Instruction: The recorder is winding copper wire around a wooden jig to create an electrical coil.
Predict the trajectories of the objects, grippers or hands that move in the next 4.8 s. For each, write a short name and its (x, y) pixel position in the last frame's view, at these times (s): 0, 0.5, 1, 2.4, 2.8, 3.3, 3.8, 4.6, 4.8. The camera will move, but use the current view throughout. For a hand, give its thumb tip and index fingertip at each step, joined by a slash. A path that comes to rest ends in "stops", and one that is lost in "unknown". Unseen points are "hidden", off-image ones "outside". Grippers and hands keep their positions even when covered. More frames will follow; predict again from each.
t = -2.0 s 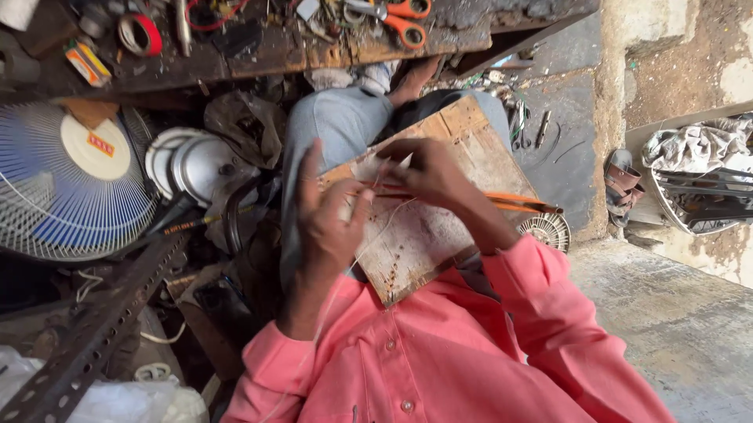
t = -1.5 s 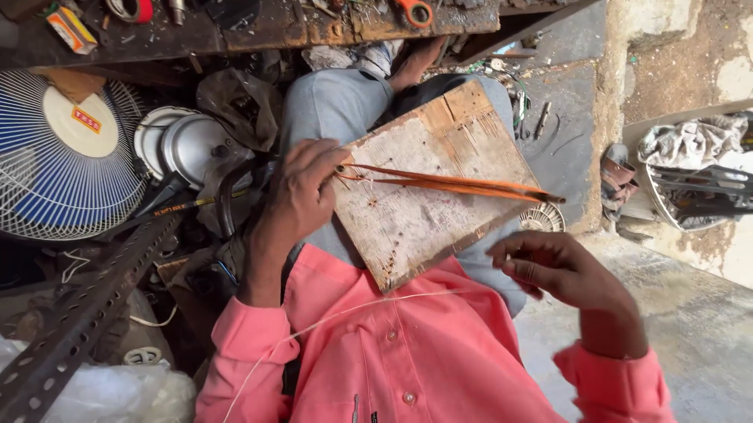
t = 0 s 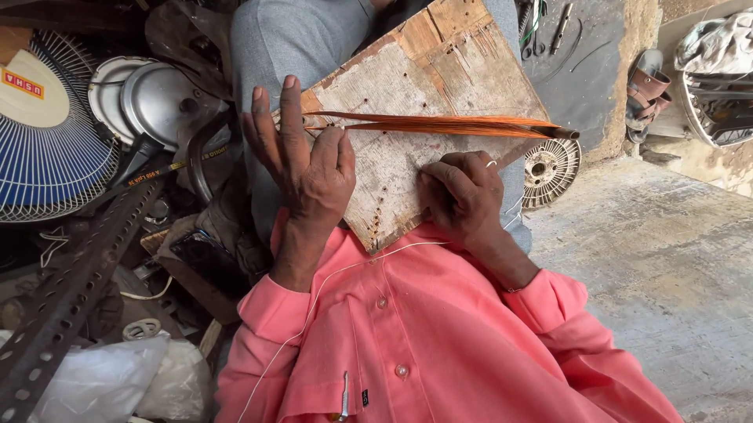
wooden winding board with pegs: (406, 123) (410, 122) (410, 122) (409, 123) (407, 120) (402, 112) (389, 106) (399, 116) (399, 116)
copper wire coil: (435, 123) (438, 125) (438, 128) (431, 125) (430, 122) (413, 110) (411, 100) (421, 121) (416, 123)
short white tie thread: hidden (339, 127) (336, 130) (336, 130) (330, 129) (321, 128) (319, 120) (319, 127) (319, 127)
left hand: (344, 129)/(334, 134) (333, 146)/(325, 149) (337, 129)/(329, 147) (336, 140)/(326, 150) (336, 122)/(333, 126) (322, 133)/(318, 127) (319, 124)/(319, 118) (316, 142)/(318, 124) (229, 102)/(222, 64)
right hand: (424, 180)/(427, 168) (428, 177)/(432, 164) (430, 179)/(433, 166) (432, 174)/(434, 164) (408, 189)/(406, 166) (357, 147)/(352, 130) (359, 134)/(354, 143) (364, 157)/(357, 134) (366, 157)/(355, 132)

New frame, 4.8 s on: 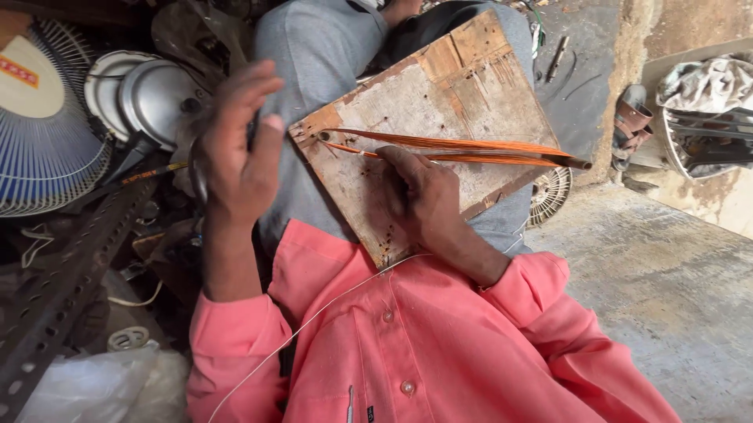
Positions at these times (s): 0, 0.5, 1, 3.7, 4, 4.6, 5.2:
wooden winding board with pegs: (426, 139) (420, 134) (432, 151) (432, 151) (445, 141) (441, 145) (430, 135)
copper wire coil: (453, 149) (448, 145) (454, 160) (490, 138) (490, 138) (511, 147) (442, 139)
short white tie thread: (356, 148) (356, 148) (356, 148) (356, 148) (356, 148) (369, 138) (366, 141)
left hand: (266, 118)/(264, 80) (319, 164)/(302, 145) (285, 135)/(289, 130) outside (344, 129)/(345, 101) (354, 126)/(362, 116) (311, 119)/(321, 91)
right hand: (391, 176)/(383, 151) (387, 171)/(381, 146) (389, 193)/(387, 155) outside (418, 124)/(409, 100) (381, 132)/(371, 131) (538, 136)/(540, 114)

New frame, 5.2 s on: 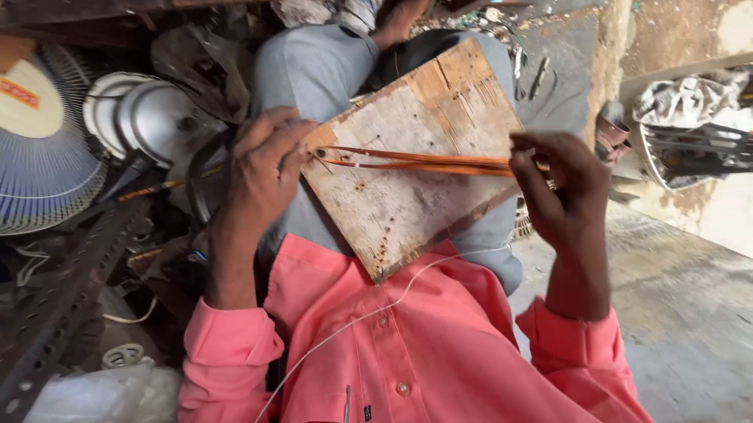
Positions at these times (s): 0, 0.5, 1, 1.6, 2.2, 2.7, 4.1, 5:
copper wire coil: (426, 162) (429, 165) (429, 164) (430, 166) (424, 162) (432, 163) (456, 163) (457, 160)
left hand: (300, 147)/(309, 121) (292, 134)/(293, 126) (360, 76)/(390, 24) (309, 120)/(305, 113) (309, 170)/(303, 158) (312, 172)/(307, 161) (345, 161)/(337, 166) (335, 171)/(326, 176)
right hand: (516, 158)/(517, 138) (514, 221)/(513, 212) (528, 217)/(534, 204) (523, 226)/(525, 211) (528, 188)/(536, 142) (566, 163)/(582, 136) (377, 174)/(375, 160) (376, 174)/(374, 160)

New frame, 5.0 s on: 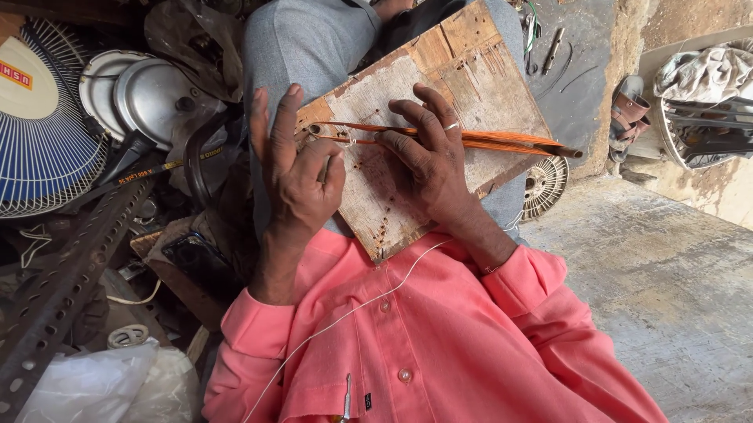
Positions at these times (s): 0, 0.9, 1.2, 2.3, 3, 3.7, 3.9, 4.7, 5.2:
wooden winding board with pegs: (424, 132) (418, 132) (417, 133) (419, 135) (419, 137) (416, 139) (418, 137) (414, 149) (432, 130)
copper wire coil: (468, 139) (466, 140) (466, 140) (468, 141) (467, 140) (464, 141) (465, 141) (436, 150) (436, 138)
short white tie thread: (346, 140) (349, 138) (347, 136) (349, 149) (349, 152) (343, 149) (351, 167) (349, 206) (349, 206)
left hand: (340, 147)/(331, 152) (342, 140)/(337, 146) (344, 135)/(338, 147) (345, 159)/(339, 163) (338, 158)/(331, 163) (352, 157)/(331, 160) (347, 169)/(335, 176) (297, 100)/(298, 63) (348, 75)/(343, 66)
right hand: (383, 151)/(382, 136) (381, 151)/(380, 136) (381, 151)/(379, 136) (380, 152)/(379, 138) (378, 154)/(378, 138) (379, 152)/(378, 138) (380, 152)/(378, 139) (596, 128)/(617, 106) (577, 162)/(550, 152)

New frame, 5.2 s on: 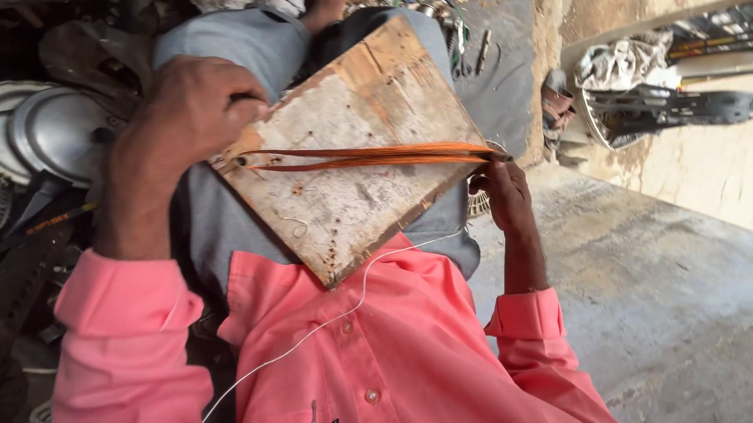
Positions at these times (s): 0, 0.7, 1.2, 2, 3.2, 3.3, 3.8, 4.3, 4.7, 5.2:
wooden winding board with pegs: (355, 153) (348, 161) (345, 162) (310, 202) (336, 187) (326, 196) (313, 204) (327, 186) (327, 196) (327, 202)
copper wire coil: (371, 155) (354, 163) (355, 159) (335, 173) (344, 184) (341, 188) (341, 187) (356, 163) (344, 180) (424, 178)
left hand: (266, 108)/(259, 100) (228, 131)/(213, 125) (235, 125)/(220, 134) (225, 143)/(214, 146) (240, 139)/(225, 144) (240, 142)/(224, 148) (236, 146)/(220, 152) (235, 135)/(221, 142) (234, 142)/(220, 145) (231, 142)/(217, 146)
right hand: (503, 160)/(480, 153) (528, 135)/(519, 141) (439, 237)/(435, 222) (269, 142)/(280, 132) (320, 251)/(315, 241) (294, 259)/(297, 250) (316, 134)/(326, 128) (491, 174)/(499, 169) (296, 261)/(289, 253) (225, 185)/(235, 177)

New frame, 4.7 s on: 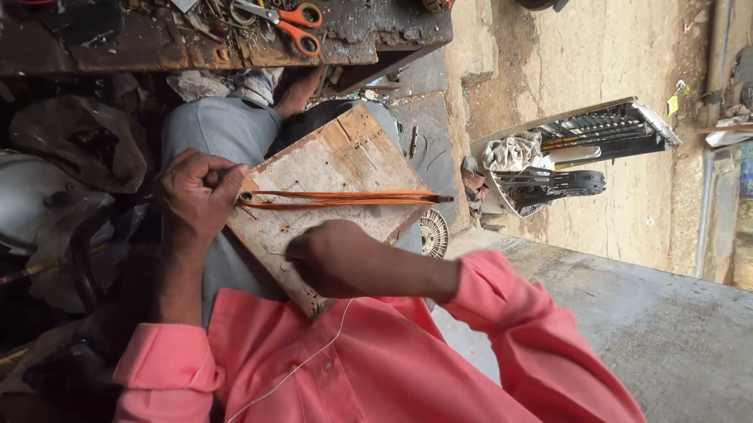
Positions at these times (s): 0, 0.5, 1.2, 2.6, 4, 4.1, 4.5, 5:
copper wire coil: (341, 199) (405, 198) (344, 199) (342, 200) (344, 191) (346, 189) (352, 207) (344, 198)
right hand: (301, 269)/(293, 262) (237, 201)/(244, 196) (374, 169)/(381, 167) (332, 157)/(340, 151) (438, 236)/(439, 230) (419, 246)/(417, 236) (263, 258)/(277, 254) (396, 176)/(403, 180)

